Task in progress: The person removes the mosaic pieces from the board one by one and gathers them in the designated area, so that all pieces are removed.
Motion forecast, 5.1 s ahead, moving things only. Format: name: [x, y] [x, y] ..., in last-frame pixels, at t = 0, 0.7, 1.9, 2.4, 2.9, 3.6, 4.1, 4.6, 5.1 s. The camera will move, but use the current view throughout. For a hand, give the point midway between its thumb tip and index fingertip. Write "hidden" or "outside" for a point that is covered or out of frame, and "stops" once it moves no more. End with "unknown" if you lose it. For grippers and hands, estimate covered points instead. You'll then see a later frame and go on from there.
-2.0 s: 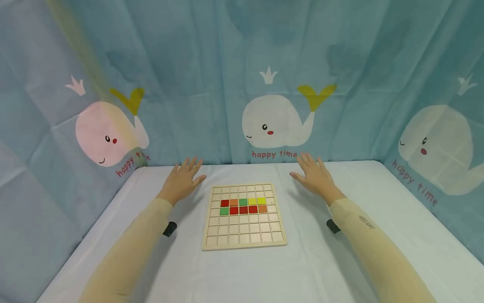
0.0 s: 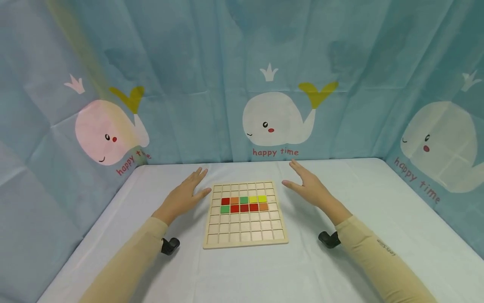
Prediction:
left hand: [204, 179] [203, 180] [201, 192] [203, 198] [205, 205] stops
right hand: [283, 172] [275, 177] [267, 189] [264, 195] [263, 198] [261, 199] [260, 198] stops

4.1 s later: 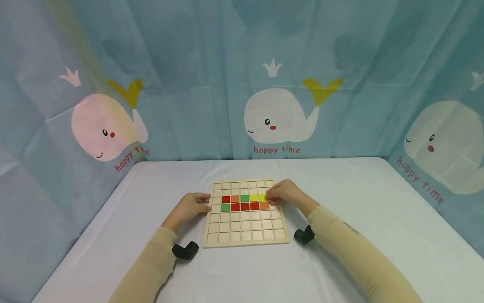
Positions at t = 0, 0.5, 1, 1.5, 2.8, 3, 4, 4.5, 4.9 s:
yellow square mosaic tile: [262, 198] [262, 197] [263, 197] [263, 197] [281, 191] [286, 190] [292, 190] stops
right hand: [261, 197] [260, 195] [260, 195] [261, 194] [281, 188] [284, 187] [291, 188] stops

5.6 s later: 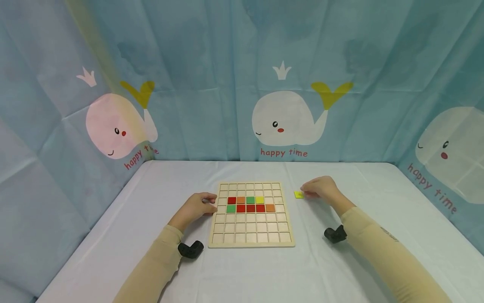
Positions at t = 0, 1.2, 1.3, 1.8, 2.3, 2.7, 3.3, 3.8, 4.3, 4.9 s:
right hand: [300, 189] [274, 190] [273, 190] [267, 193] [261, 193] [258, 196] stops

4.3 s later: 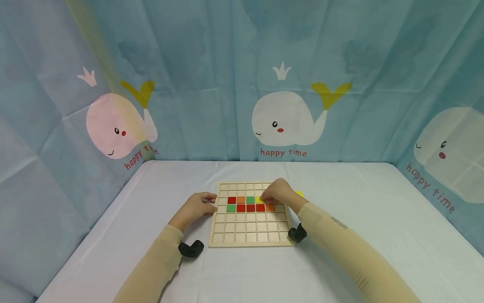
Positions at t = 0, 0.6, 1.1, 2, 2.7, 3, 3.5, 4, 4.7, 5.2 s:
yellow square mosaic tile: [259, 199] [259, 200] [259, 199] [266, 195] [275, 194] [280, 193] [290, 193] [301, 192] [312, 193] [312, 194]
right hand: [257, 199] [257, 198] [255, 196] [264, 192] [273, 191] [278, 190] [288, 190] [301, 190] [312, 191] [312, 191]

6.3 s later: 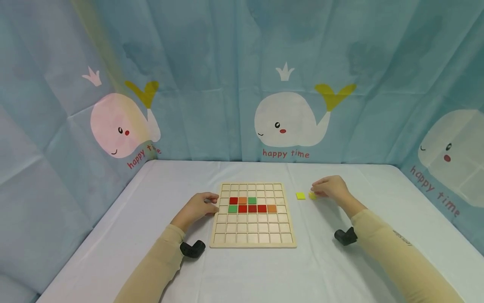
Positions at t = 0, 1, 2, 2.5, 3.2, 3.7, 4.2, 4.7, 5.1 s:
green square mosaic tile: [253, 200] [253, 200] [253, 200] [253, 200] [252, 200] [251, 200] [252, 199] [263, 199] [273, 197]
right hand: [310, 189] [273, 193] [253, 198] [250, 198] [249, 199] [248, 197] [249, 196] [262, 197] [270, 195]

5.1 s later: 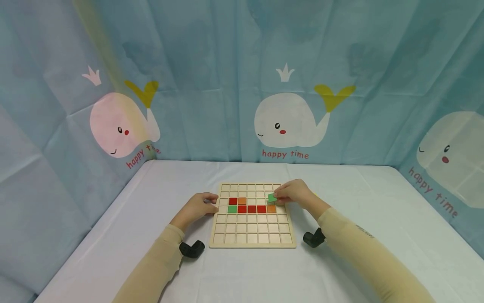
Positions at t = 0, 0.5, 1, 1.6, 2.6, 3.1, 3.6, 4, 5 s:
green square mosaic tile: [272, 198] [282, 198] [295, 198] [308, 196] [326, 194] [326, 196] [326, 196] [325, 197] hidden
right hand: [270, 195] [281, 195] [293, 195] [308, 196] [327, 192] [327, 194] [327, 194] [327, 193] [289, 191]

